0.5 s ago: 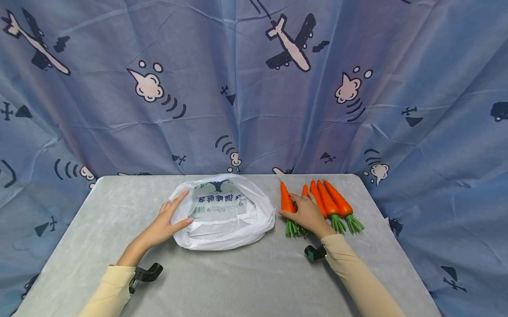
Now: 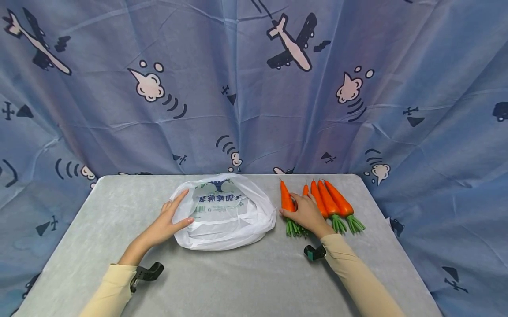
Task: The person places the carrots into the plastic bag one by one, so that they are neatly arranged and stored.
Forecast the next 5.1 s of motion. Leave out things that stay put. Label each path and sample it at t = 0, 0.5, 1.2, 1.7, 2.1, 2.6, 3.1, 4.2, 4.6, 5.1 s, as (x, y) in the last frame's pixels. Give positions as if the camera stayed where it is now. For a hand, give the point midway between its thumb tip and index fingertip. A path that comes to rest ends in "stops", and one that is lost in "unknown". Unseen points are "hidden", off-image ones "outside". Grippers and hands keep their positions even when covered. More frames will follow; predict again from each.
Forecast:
orange carrot with green top: (287, 205) (287, 203) (286, 194) (283, 194) (279, 195) (266, 200) (254, 208) (236, 215) (230, 214) (223, 211)
right hand: (293, 201) (293, 200) (292, 190) (290, 190) (284, 191) (271, 197) (258, 206) (241, 212) (235, 210) (228, 207)

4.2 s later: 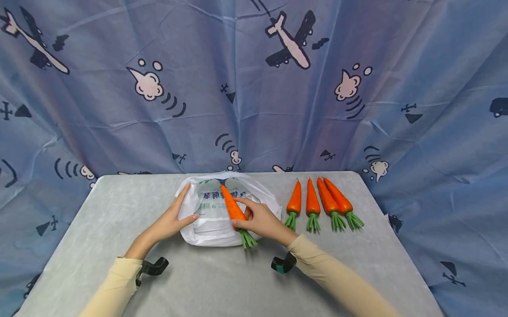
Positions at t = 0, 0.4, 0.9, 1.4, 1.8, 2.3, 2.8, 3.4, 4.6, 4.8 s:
orange carrot with green top: (237, 213) (230, 212) (223, 210) (220, 209) (217, 208) (213, 207) (210, 208) (208, 209) (205, 211) (204, 211)
right hand: (241, 210) (235, 208) (228, 205) (225, 203) (223, 202) (219, 203) (215, 203) (213, 205) (215, 209) (214, 210)

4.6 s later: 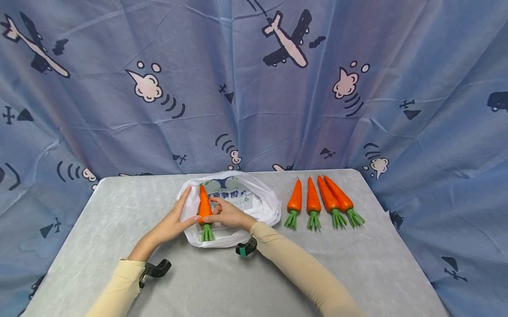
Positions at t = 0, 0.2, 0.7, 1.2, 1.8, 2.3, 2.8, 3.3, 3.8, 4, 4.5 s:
right hand: (216, 208) (215, 210) (214, 210) (214, 210) (216, 209) (220, 207) (228, 202) (244, 193) (265, 186) (272, 185) (289, 184)

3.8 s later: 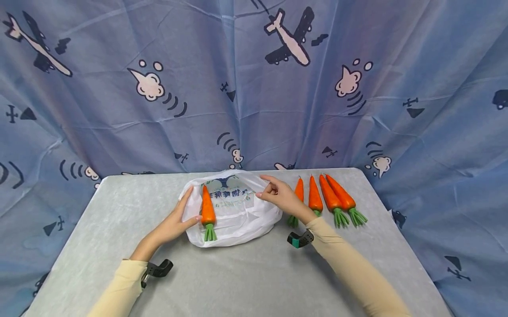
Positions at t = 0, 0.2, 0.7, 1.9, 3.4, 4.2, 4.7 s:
right hand: (267, 185) (274, 184) (291, 183) (306, 187) (303, 192) (305, 190) (305, 185)

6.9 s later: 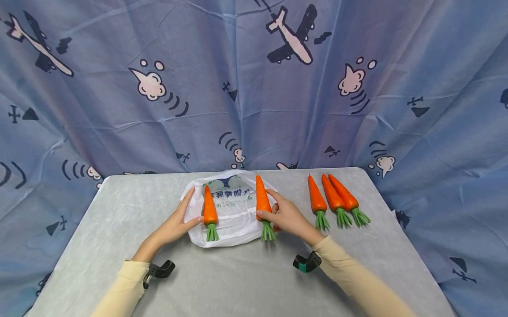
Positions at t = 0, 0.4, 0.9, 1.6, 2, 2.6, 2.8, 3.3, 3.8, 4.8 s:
orange carrot with green top: (264, 205) (258, 209) (248, 213) (238, 211) (234, 208) (228, 203) (227, 203) (225, 206) (222, 207) (220, 208)
right hand: (270, 200) (263, 204) (254, 206) (243, 204) (240, 201) (234, 197) (233, 196) (230, 200) (228, 202) (227, 204)

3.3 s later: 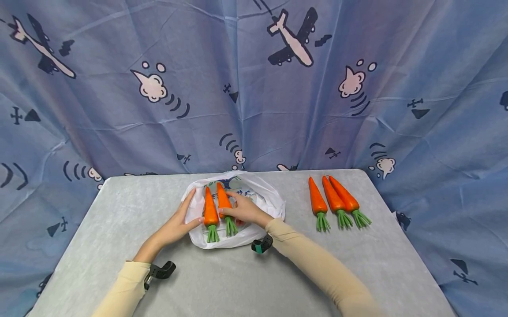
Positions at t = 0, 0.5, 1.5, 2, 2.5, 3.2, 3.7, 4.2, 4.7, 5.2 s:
right hand: (231, 201) (229, 203) (228, 205) (228, 206) (228, 206) (236, 200) (248, 195) (269, 190) (289, 185) (306, 182)

